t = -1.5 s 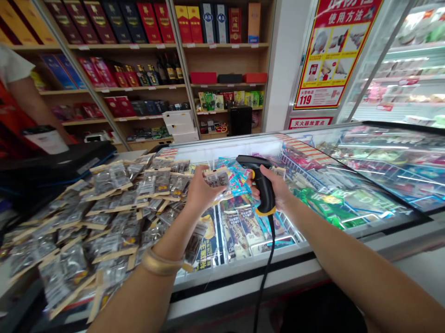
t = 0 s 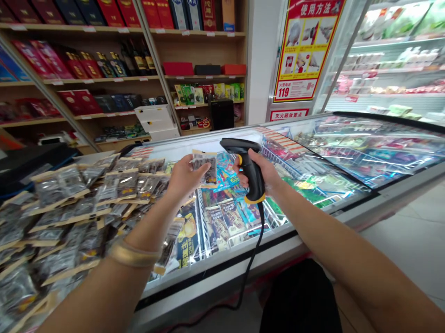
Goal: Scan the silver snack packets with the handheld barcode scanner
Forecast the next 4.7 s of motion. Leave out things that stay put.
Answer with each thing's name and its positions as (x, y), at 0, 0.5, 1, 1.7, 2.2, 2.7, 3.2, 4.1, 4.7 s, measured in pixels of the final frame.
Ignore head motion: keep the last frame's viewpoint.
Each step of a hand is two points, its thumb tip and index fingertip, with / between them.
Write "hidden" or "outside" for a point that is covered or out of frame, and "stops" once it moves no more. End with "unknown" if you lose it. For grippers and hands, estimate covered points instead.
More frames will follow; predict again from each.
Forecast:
black and yellow barcode scanner: (251, 169) (291, 167) (291, 168) (216, 181) (218, 185) (214, 190) (212, 194) (261, 165) (283, 169)
silver snack packet: (205, 169) (269, 170) (264, 170) (248, 172) (248, 172) (248, 172) (248, 172) hidden hidden
silver snack packet: hidden hidden hidden (124, 178) (121, 178) (168, 176) (175, 179) (216, 156) (257, 168)
left hand: (211, 165)/(207, 161) (264, 169)/(258, 159) (254, 165)/(251, 157) (139, 180)/(120, 170) (137, 182)/(97, 158) (176, 184)/(164, 179) (178, 185)/(168, 179) (218, 159)/(213, 153) (255, 170)/(248, 162)
right hand: (245, 148)/(237, 165) (290, 150)/(284, 161) (289, 151)/(283, 163) (209, 157)/(206, 174) (211, 166)/(208, 181) (207, 172)/(203, 187) (201, 176)/(201, 192) (257, 143)/(250, 158) (282, 153)/(277, 164)

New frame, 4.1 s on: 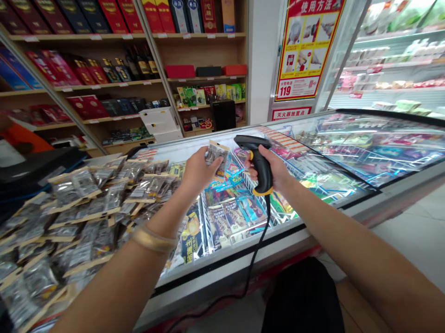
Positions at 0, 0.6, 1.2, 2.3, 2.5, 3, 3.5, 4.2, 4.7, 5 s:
black and yellow barcode scanner: (261, 164) (283, 168) (287, 167) (216, 253) (216, 256) (215, 259) (219, 251) (215, 258) (209, 277) (207, 283)
silver snack packet: (217, 156) (258, 167) (248, 167) stops
silver snack packet: hidden hidden hidden (134, 248) (136, 249) (99, 276) (155, 234) (161, 260) (141, 261) (146, 267)
left hand: (219, 159)/(214, 153) (256, 169)/(249, 161) (213, 156)/(207, 145) (148, 254)/(139, 232) (148, 253)/(141, 231) (96, 260)/(96, 264) (144, 219)/(143, 216) (180, 248)/(181, 227) (168, 243)/(171, 235) (176, 250)/(177, 243)
right hand: (256, 143)/(250, 158) (282, 152)/(277, 162) (286, 150)/(279, 162) (209, 232)/(203, 242) (205, 234)/(202, 244) (206, 239)/(205, 247) (215, 231)/(209, 242) (209, 242)/(203, 247) (201, 271)/(196, 269) (196, 276)/(197, 273)

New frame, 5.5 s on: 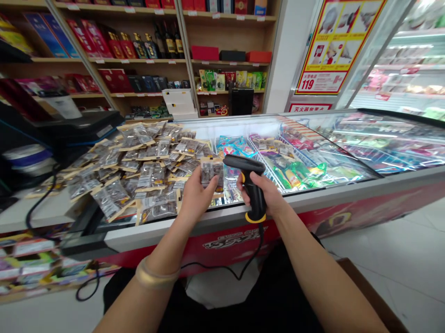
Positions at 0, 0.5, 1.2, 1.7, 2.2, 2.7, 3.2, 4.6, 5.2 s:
black and yellow barcode scanner: (252, 187) (304, 165) (278, 169) (251, 181) (251, 182) (246, 189) (243, 192) (305, 163) (281, 170)
silver snack packet: (211, 173) (278, 159) stops
silver snack packet: hidden hidden hidden (194, 185) (190, 177) (204, 175) (198, 174) (272, 158) hidden
left hand: (216, 176)/(213, 173) (274, 166)/(272, 155) (208, 174)/(204, 167) (210, 194)/(193, 186) (191, 182)/(180, 178) (204, 184)/(196, 168) (198, 181)/(195, 171) (276, 170)/(266, 155) (211, 174)/(208, 162)
right hand: (251, 173)/(241, 183) (307, 146)/(298, 159) (280, 155)/(269, 165) (251, 164)/(244, 175) (250, 167)/(241, 177) (242, 180)/(237, 188) (238, 187)/(234, 195) (307, 147)/(298, 157) (285, 156)/(274, 164)

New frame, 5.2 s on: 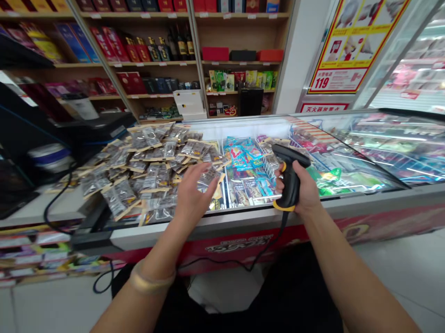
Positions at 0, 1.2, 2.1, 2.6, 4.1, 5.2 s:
black and yellow barcode scanner: (290, 176) (236, 203) (238, 200) (238, 200) (313, 177) (218, 206)
silver snack packet: hidden (164, 200) (199, 177) (200, 178) (270, 161) (272, 163)
left hand: (216, 178)/(212, 165) (155, 196)/(155, 198) (190, 181)/(189, 181) (192, 183)/(190, 182) (265, 172)/(262, 155) (142, 214)/(151, 202)
right hand: (295, 161)/(283, 169) (228, 191)/(225, 200) (233, 189)/(228, 197) (234, 188)/(229, 197) (318, 162)/(304, 171) (209, 193)/(210, 205)

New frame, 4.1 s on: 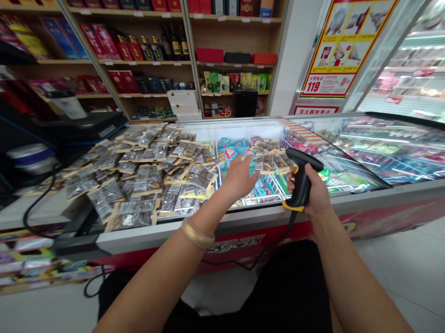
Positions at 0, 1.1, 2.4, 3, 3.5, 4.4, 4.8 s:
black and yellow barcode scanner: (301, 178) (208, 207) (206, 210) (231, 200) (322, 175) (291, 173) (216, 194)
silver snack packet: (136, 212) (138, 212) (164, 188) (192, 181) (278, 161) (281, 176) (283, 185)
left hand: (257, 173)/(253, 156) (130, 217)/(140, 205) (162, 195)/(158, 193) (188, 184)/(182, 182) (280, 173)/(269, 152) (222, 178)/(222, 161) (115, 202)/(88, 189)
right hand: (305, 163)/(293, 172) (198, 195)/(200, 206) (199, 206)/(199, 213) (228, 191)/(222, 198) (331, 160)/(314, 170) (298, 159)/(284, 169) (214, 181)/(211, 191)

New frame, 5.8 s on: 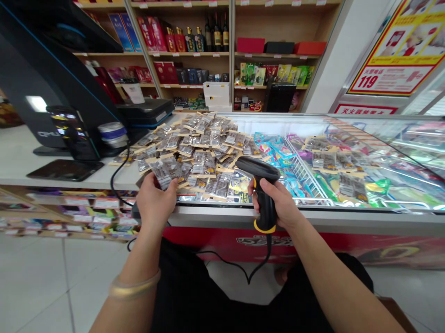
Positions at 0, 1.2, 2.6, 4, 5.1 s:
black and yellow barcode scanner: (264, 191) (280, 195) (382, 169) (282, 189) (273, 190)
silver snack packet: hidden (238, 165) (342, 167) (336, 167) (336, 167)
silver snack packet: (203, 164) (203, 164) (203, 164) (194, 160) (220, 166)
right hand: (260, 180)/(253, 190) (281, 191)/(268, 197) (388, 149)/(367, 162) (279, 174)/(270, 185) (274, 185)/(262, 191)

